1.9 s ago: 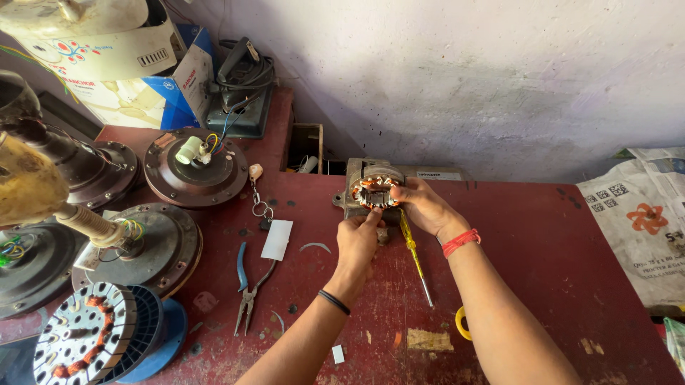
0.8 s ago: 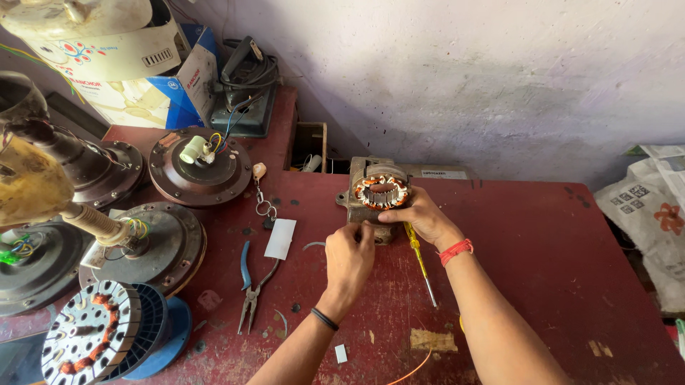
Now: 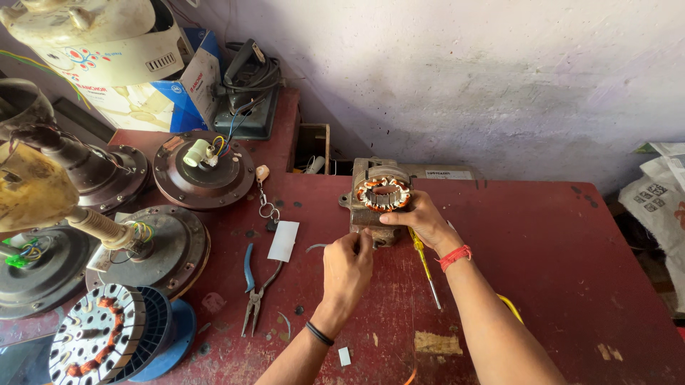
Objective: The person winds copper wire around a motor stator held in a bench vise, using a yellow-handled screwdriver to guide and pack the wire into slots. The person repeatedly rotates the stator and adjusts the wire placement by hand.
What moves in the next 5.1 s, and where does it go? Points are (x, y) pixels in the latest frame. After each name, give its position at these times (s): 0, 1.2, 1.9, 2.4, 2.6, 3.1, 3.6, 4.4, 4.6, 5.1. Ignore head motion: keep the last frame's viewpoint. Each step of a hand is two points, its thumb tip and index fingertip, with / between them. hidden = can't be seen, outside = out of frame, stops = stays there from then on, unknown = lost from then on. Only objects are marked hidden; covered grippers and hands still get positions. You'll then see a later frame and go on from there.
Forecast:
copper wire strand: (411, 376) (421, 361) (388, 334) (395, 342) (396, 341) (346, 328) (378, 300) (436, 247) (517, 225) (585, 217)
left hand: (365, 230)/(363, 259) (365, 246)/(338, 236) (380, 213)/(378, 183) (380, 211)/(375, 183) (382, 212)/(380, 183) (386, 212)/(381, 190) (386, 212)/(381, 189) (387, 211)/(381, 189) (386, 212)/(381, 191) (386, 221)/(351, 181)
right hand: (383, 220)/(376, 194) (391, 220)/(391, 191) (389, 214)/(407, 173) (389, 213)/(404, 182) (411, 233)/(423, 217) (463, 310)/(376, 279) (404, 303)/(374, 278) outside/(658, 302) (666, 215)/(674, 181) (472, 197)/(472, 189)

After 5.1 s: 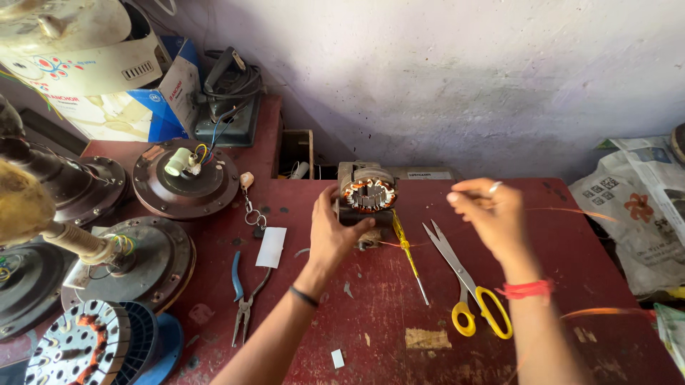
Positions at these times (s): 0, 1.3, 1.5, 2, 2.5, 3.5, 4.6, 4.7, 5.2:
copper wire strand: (557, 211) (380, 246) (355, 251) (360, 222) (358, 312) (383, 303) (421, 275) (419, 263) (482, 255)
left hand: (373, 222)/(337, 185) (364, 278)/(356, 279) (347, 271)/(348, 277) (341, 216)/(356, 231) (364, 206)/(378, 222) (370, 209)/(375, 226) (374, 221)/(357, 209) (368, 220)/(356, 209) (363, 214)/(363, 219)
right hand: (453, 196)/(453, 188) (366, 232)/(366, 225) (367, 227)/(366, 222) (371, 224)/(374, 216) (416, 161)/(392, 178) (402, 165)/(371, 174) (380, 211)/(366, 190) (377, 217)/(366, 192) (372, 218)/(366, 192)

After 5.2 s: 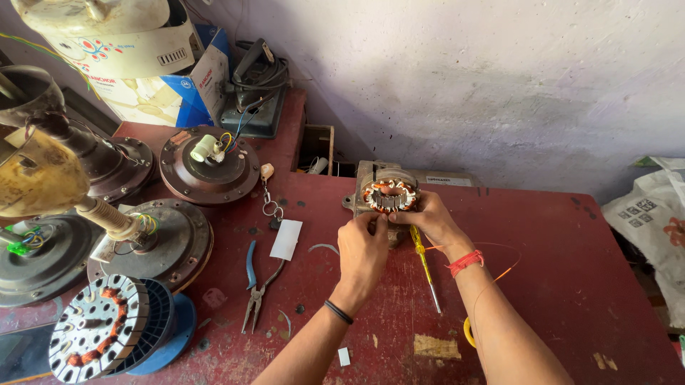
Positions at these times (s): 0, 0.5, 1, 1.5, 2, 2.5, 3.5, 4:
yellow-handled screwdriver: (423, 256) (423, 256) (423, 256) (423, 256) (423, 256) (423, 256) (423, 256) (438, 248)
copper wire strand: (503, 267) (496, 267) (493, 261) (490, 261) (411, 278) (335, 289) stops
left hand: (382, 215)/(381, 219) (370, 221)/(369, 230) (375, 229)/(372, 243) (370, 241)/(371, 257) (368, 253)/(363, 269) (365, 247)/(352, 245) (389, 219)/(386, 189) (385, 220)/(388, 196)
right hand: (390, 219)/(385, 193) (392, 218)/(386, 196) (386, 217)/(380, 194) (387, 219)/(382, 193) (392, 221)/(388, 196) (391, 217)/(388, 200) (424, 243)/(437, 233) (429, 278)/(429, 280)

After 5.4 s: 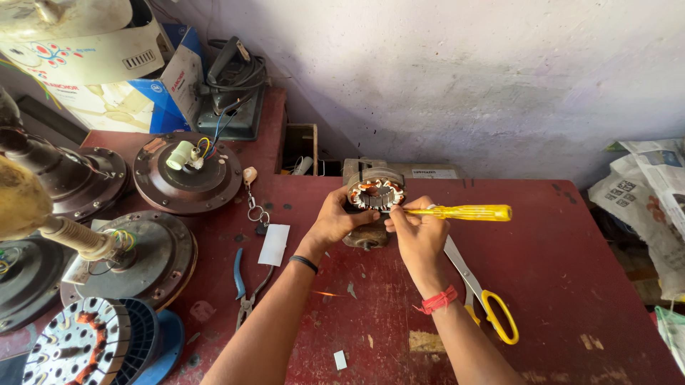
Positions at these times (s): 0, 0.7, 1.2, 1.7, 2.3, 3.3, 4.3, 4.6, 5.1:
yellow-handled screwdriver: (444, 213) (444, 227) (491, 186) (407, 140) (403, 152) (421, 249) (420, 295) stops
copper wire strand: (325, 293) (325, 293) (325, 293) (325, 293) (325, 293) (325, 293) hidden hidden (371, 219)
left hand: (377, 216)/(374, 194) (377, 215)/(376, 192) (377, 216)/(376, 194) (380, 215)/(375, 190) (379, 215)/(375, 185) (380, 218)/(376, 193) (335, 349)/(339, 362) (356, 292)/(342, 316) (363, 215)/(355, 241)
right hand: (394, 206)/(399, 211) (396, 213)/(401, 217) (451, 174)/(444, 180) (384, 161)/(387, 174) (390, 178)/(385, 180) (410, 274)/(424, 289) (367, 233)/(364, 219) (367, 230)/(368, 221) (374, 216)/(379, 220)

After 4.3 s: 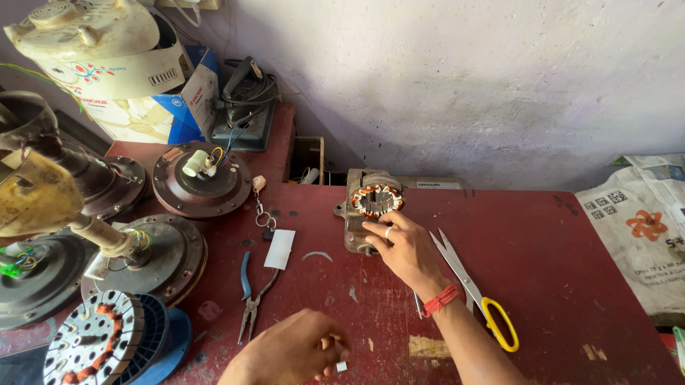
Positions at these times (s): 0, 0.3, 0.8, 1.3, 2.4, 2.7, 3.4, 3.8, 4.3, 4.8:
copper wire strand: hidden hidden (368, 222) (372, 223) (367, 218) (369, 216) (430, 338) (428, 339) (419, 330) (427, 330)
left hand: (333, 347)/(337, 360) (355, 293)/(341, 316) (363, 221)/(355, 246) (372, 223)/(367, 247) (322, 212)/(335, 211) (345, 190)/(367, 189) (350, 215)/(364, 210) (375, 223)/(377, 200) (375, 226)/(375, 199) (379, 225)/(367, 201)
right hand: (368, 238)/(365, 225) (367, 235)/(368, 227) (374, 222)/(379, 226) (379, 221)/(382, 215) (373, 225)/(374, 219) (370, 221)/(373, 213) (363, 229)/(370, 222) (367, 235)/(373, 227) (380, 218)/(384, 210) (382, 216)/(391, 219)

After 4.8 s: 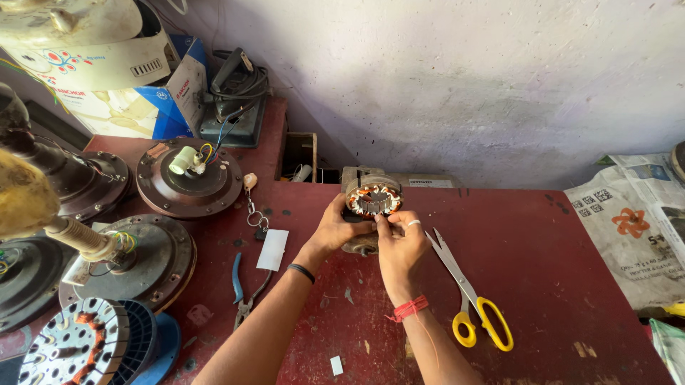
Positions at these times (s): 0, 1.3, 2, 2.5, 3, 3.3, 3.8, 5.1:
copper wire strand: (426, 334) (368, 304) (396, 352) (412, 326) (413, 328) (405, 334) (397, 335) (379, 284)
left hand: (375, 225)/(363, 200) (379, 226)/(367, 198) (381, 224)/(369, 195) (366, 220)/(374, 199) (377, 227)/(375, 200) (379, 223)/(374, 190) (379, 223)/(374, 197) (374, 224)/(374, 204)
right hand: (379, 216)/(388, 219) (324, 261)/(326, 261) (352, 305)/(352, 316) (354, 277)/(351, 294) (354, 280)/(350, 297) (350, 286)/(347, 302) (349, 289)/(346, 305) (385, 329)/(389, 340)

